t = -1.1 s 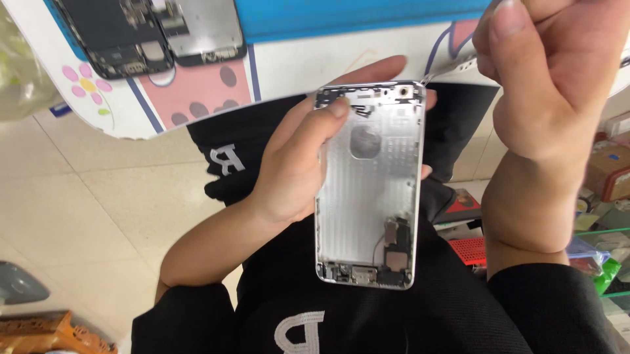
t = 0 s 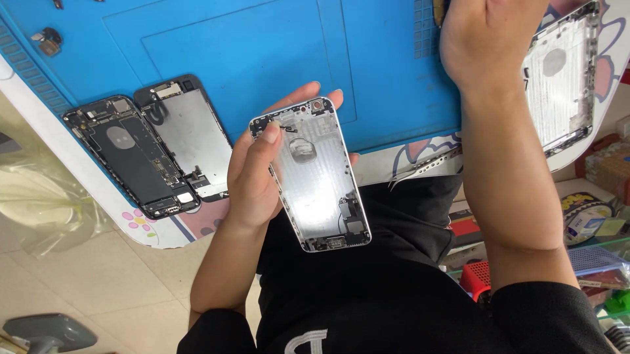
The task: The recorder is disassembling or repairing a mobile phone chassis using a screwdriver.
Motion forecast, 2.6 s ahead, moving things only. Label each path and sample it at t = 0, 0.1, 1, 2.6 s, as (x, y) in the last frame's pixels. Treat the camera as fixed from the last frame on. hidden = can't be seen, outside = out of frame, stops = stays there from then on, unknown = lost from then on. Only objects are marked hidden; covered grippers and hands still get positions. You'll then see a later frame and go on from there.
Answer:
gold screwdriver: (438, 8) (438, 8) hidden (429, 67)

